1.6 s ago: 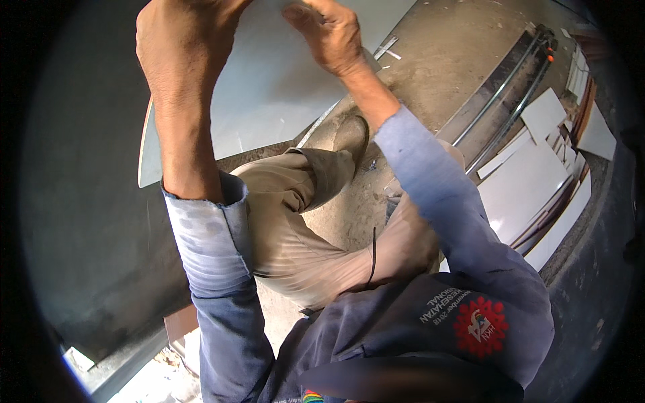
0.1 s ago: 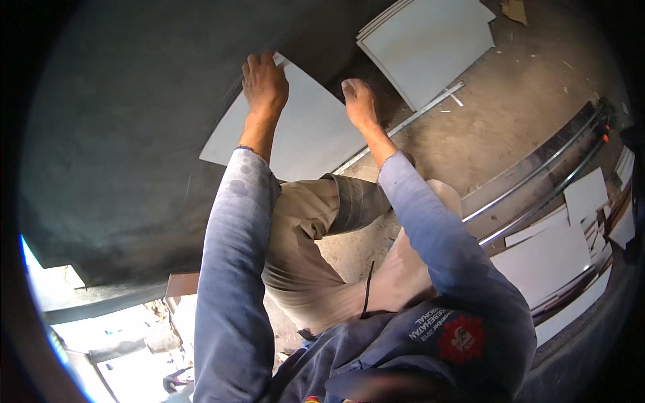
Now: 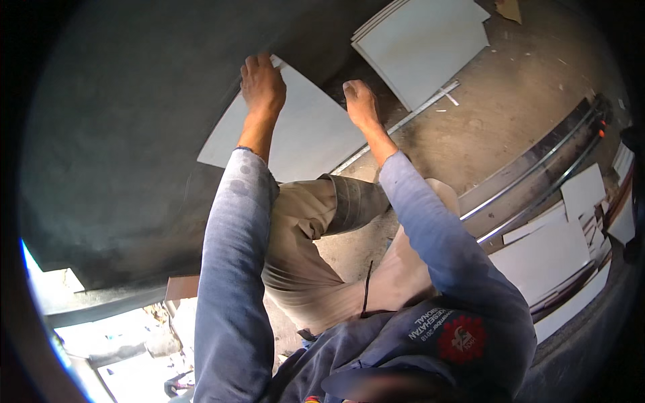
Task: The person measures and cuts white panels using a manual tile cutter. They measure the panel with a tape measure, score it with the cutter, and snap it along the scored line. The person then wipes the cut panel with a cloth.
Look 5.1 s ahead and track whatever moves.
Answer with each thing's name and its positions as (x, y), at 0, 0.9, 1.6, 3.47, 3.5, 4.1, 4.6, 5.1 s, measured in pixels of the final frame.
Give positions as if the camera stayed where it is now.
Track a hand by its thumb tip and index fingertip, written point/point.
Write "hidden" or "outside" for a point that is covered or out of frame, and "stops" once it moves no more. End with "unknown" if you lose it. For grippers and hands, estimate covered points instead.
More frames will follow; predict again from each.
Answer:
large white square tile: (289, 128) (299, 115) stops
large white square tile: hidden hidden hidden (207, 320) (206, 323) (265, 339) (286, 361) outside
left hand: (278, 65)/(266, 53) (285, 88)/(280, 68) (301, 305)/(298, 299) (205, 346)/(211, 343) (204, 352)/(211, 349) (168, 378)/(188, 377) (116, 301)/(165, 323) (44, 177)/(126, 234)
right hand: (346, 85)/(347, 84) (459, 189)/(462, 179) (464, 185)/(468, 183) (448, 246)/(464, 233) (425, 242)/(440, 224) (456, 287)/(471, 297) (532, 389)/(512, 390) unknown

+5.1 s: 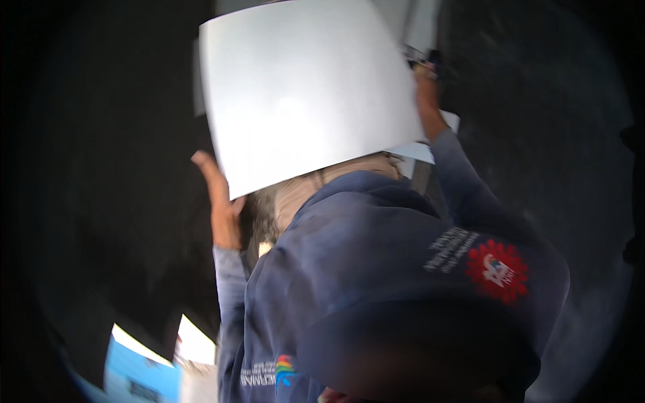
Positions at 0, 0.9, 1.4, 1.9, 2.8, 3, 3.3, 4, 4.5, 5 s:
large white square tile: (307, 91) (327, 70) (313, 71) (316, 23) (329, 32) (329, 34) (322, 29) stops
dark blue multicolored cloth: (427, 62) (427, 62) (427, 62) (427, 62) (427, 62) (427, 62) (419, 91) (409, 87) (345, 48) (355, 5)
left hand: (195, 154)/(232, 143) (220, 135)/(233, 137) (217, 121)/(227, 134) (245, 46)/(247, 55) (270, 47)/(269, 48) (269, 46)/(266, 51) (268, 45)/(269, 47) (268, 43)/(267, 42) (267, 45)/(269, 51) (268, 46)/(266, 55)
right hand: (424, 62)/(409, 78) (440, 59)/(411, 70) (421, 77)/(403, 87) (387, 50)/(373, 51) (377, 44)/(371, 45) (372, 43)/(366, 47) (416, 81)/(422, 83) (431, 99)/(443, 101) (327, 53)/(333, 40) (358, 3)/outside

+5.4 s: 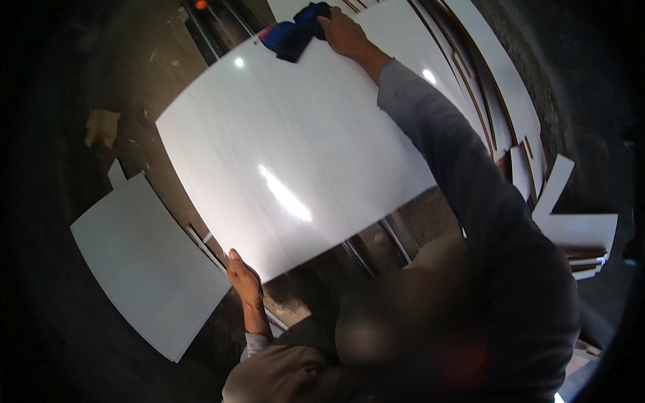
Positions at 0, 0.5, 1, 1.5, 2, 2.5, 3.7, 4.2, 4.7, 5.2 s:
large white square tile: (290, 146) (301, 152) (292, 154) (293, 150) (288, 147) (289, 146) (283, 142) (286, 152) (277, 157) (275, 158)
dark blue multicolored cloth: (300, 32) (333, 87) (379, 179) (474, 217) (332, 56) (331, 26) (313, 217) (264, 46) (179, 121) (216, 70)
left hand: (229, 253)/(242, 259) (226, 251)/(241, 251) (224, 248)/(237, 247) (221, 248)/(233, 241) (222, 249)/(237, 250) (222, 251)/(235, 249) (213, 250)/(226, 234) (221, 249)/(236, 238) stops
right hand: (318, 25)/(319, 19) outside (376, 166)/(367, 143) (475, 184)/(475, 158) (320, 68)/(322, 40) (335, 17)/(343, 10) (330, 240)/(307, 219) (260, 68)/(257, 50) (183, 143)/(173, 132) (212, 78)/(209, 66)

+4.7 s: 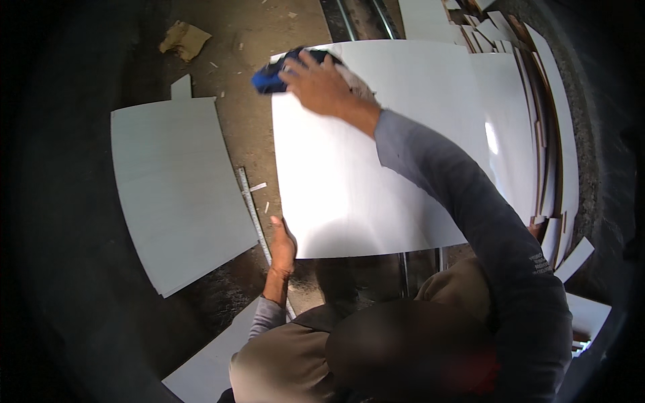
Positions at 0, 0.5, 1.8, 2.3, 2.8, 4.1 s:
large white square tile: (368, 151) (364, 151) (376, 162) (375, 143) (375, 158) (389, 147)
dark blue multicolored cloth: (302, 73) (352, 46) (325, 160) (312, 191) (311, 168) (591, 202)
left hand: (272, 216)/(288, 208) (274, 214)/(287, 208) (253, 216)/(299, 203) (250, 228)/(283, 204) (251, 229)/(284, 201) (274, 208)/(286, 198)
right hand: (291, 95)/(283, 80) (343, 52)/(343, 39) (308, 171)/(299, 154) (289, 188)/(274, 176) (292, 165)/(273, 159) (588, 217)/(602, 208)

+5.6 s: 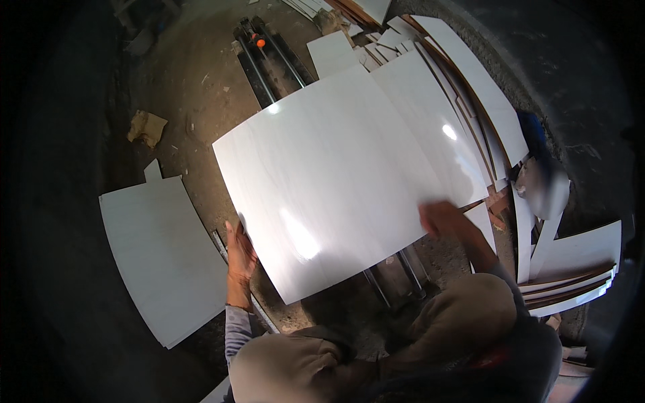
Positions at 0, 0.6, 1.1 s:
left hand: (228, 221)/(250, 215) (249, 127)/(233, 126) (233, 128)/(221, 138)
right hand: (417, 207)/(425, 222) (430, 227)/(416, 231) (436, 203)/(417, 206)

